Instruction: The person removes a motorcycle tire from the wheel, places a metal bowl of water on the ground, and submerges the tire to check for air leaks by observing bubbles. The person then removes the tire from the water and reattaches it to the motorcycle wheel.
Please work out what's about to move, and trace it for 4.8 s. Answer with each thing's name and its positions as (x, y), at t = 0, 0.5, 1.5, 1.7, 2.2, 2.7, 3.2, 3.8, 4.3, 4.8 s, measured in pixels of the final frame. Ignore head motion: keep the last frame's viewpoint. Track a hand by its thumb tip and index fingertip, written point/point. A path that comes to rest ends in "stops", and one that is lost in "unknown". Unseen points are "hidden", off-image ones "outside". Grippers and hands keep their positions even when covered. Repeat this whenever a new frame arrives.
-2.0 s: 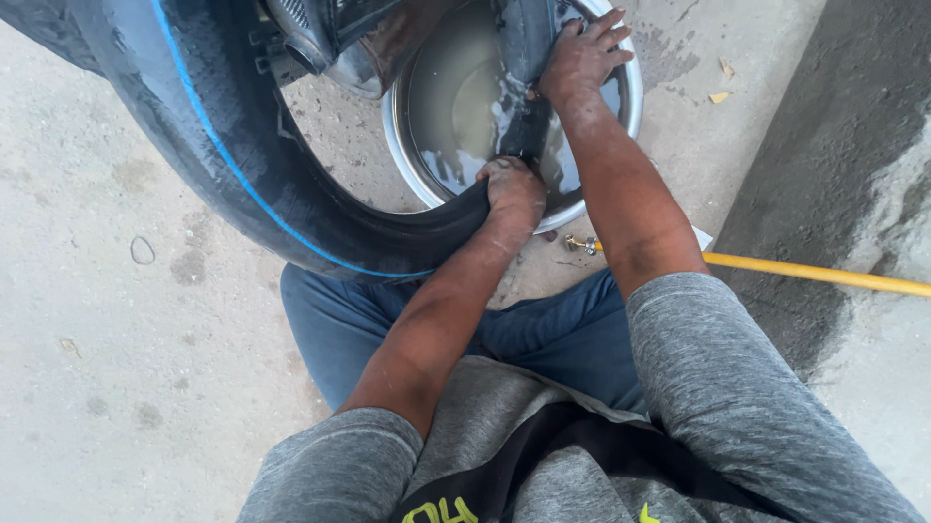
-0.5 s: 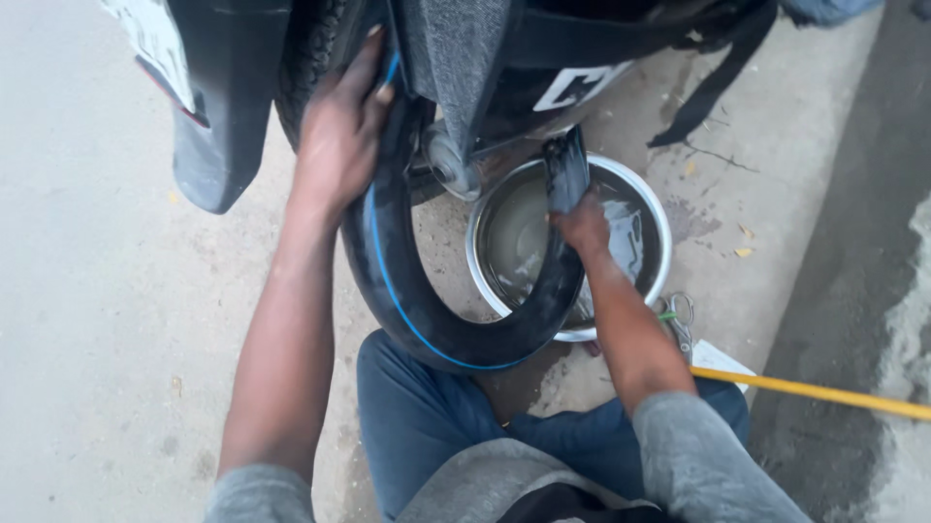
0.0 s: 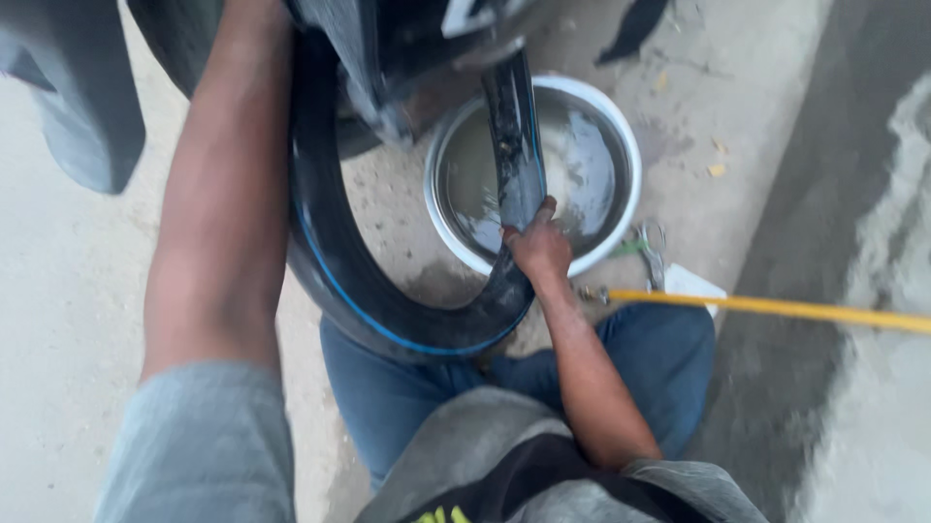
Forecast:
black inner tube with blue stripe: (400, 320) (405, 316) (347, 287) (338, 277) stops
right hand: (505, 232)/(558, 197) (526, 214)/(585, 188) (543, 149)/(585, 81) (537, 153)/(579, 72) (538, 142)/(585, 72) (539, 144)/(584, 72) (538, 144)/(583, 69) (534, 146)/(585, 75) (533, 151)/(579, 99) unknown

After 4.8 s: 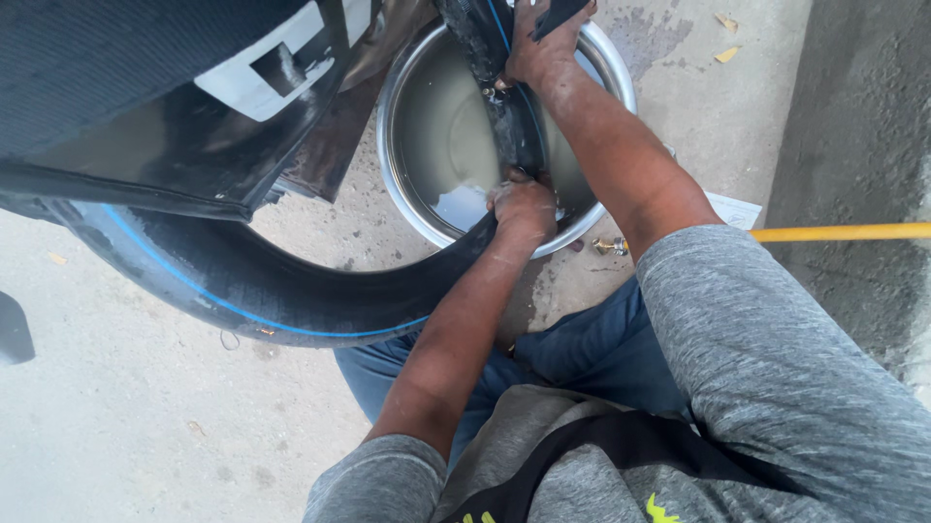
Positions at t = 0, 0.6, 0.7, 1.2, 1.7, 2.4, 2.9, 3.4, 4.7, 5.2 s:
black inner tube with blue stripe: (320, 305) (324, 300) (325, 293) (524, 106) (503, 150) (390, 285) stops
small green-handled valve tool: hidden hidden hidden (652, 177) (652, 177) (652, 177) (652, 177) hidden (469, 40) (466, 49)
left hand: (547, 209)/(535, 179) (540, 209)/(537, 178) (537, 213)/(534, 184) (537, 209)/(548, 149) (517, 253)/(522, 199) (421, 408)/(395, 376) (428, 393)/(388, 357) stops

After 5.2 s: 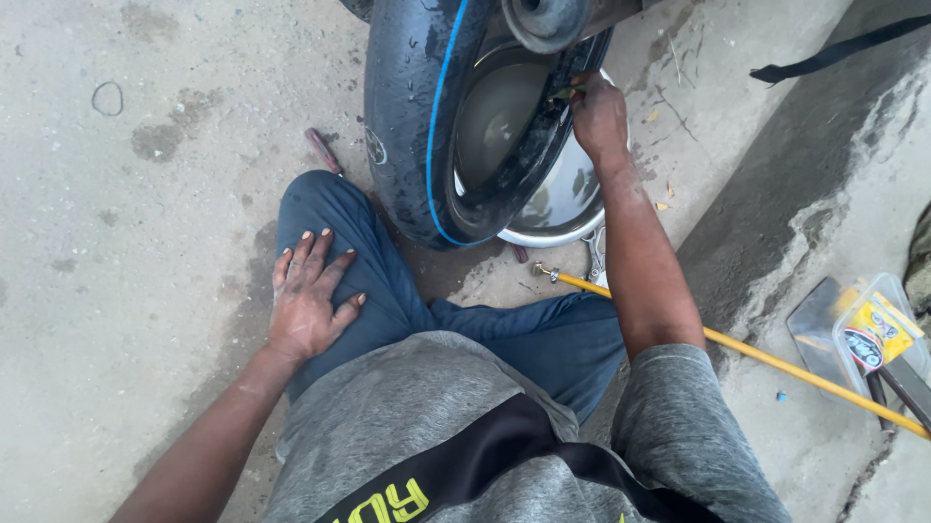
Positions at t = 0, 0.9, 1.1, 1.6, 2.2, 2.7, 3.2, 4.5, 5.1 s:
left hand: (361, 299)/(351, 253) (359, 296)/(347, 249) (357, 295)/(345, 248) (351, 293)/(339, 247) (349, 293)/(337, 246) (352, 293)/(340, 246) (353, 293)/(341, 247) (354, 294)/(341, 247) (357, 283)/(342, 234)
right hand: (578, 92)/(576, 78) (539, 73)/(544, 67) (534, 71)/(552, 62) (535, 72)/(533, 56) (534, 59)/(536, 54) (531, 65)/(536, 51) (534, 63)/(533, 45) (530, 67)/(517, 50) (510, 54)/(507, 36)

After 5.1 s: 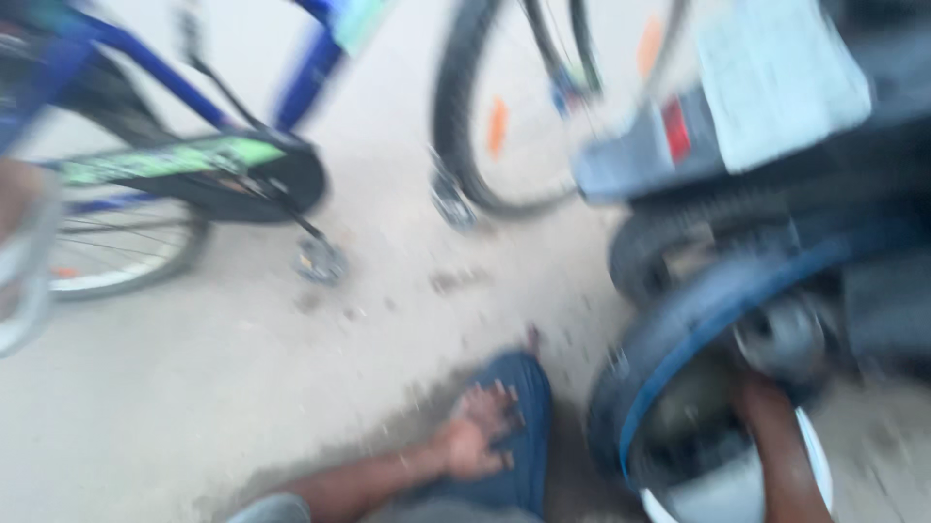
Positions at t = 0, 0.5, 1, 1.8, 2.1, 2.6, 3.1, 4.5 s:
small green-handled valve tool: hidden hidden (756, 367) (774, 377) (762, 383) (750, 372) (704, 363) (682, 387)

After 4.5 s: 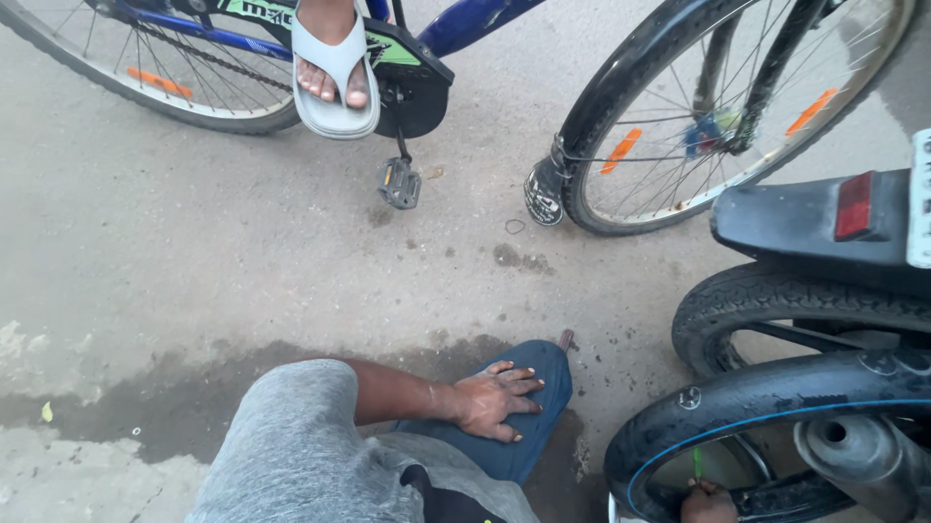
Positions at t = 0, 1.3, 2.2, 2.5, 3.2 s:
black inner tube with blue stripe: (676, 429) (676, 429) (676, 429) (676, 429) outside
small green-handled valve tool: (697, 462) outside hidden hidden outside
left hand: (513, 440)/(538, 410) (508, 458)/(537, 427) stops
right hand: (699, 469)/(707, 472) outside outside outside/(610, 511) outside

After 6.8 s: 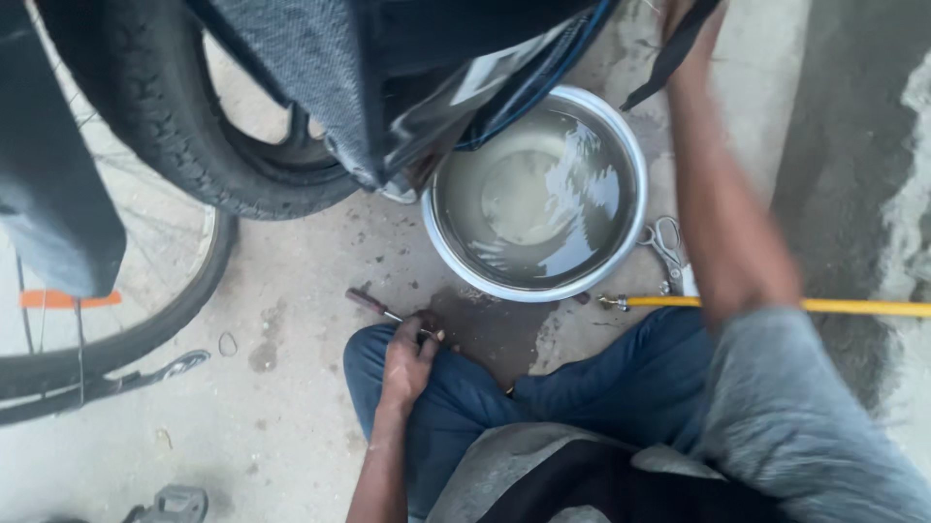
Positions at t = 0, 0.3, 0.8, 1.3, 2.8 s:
round steel bowl: (534, 193) (534, 193) (536, 195) (566, 231) outside
left hand: (437, 334)/(430, 316) (447, 303)/(425, 280) (432, 191)/(446, 183) (438, 230)/(457, 220) outside

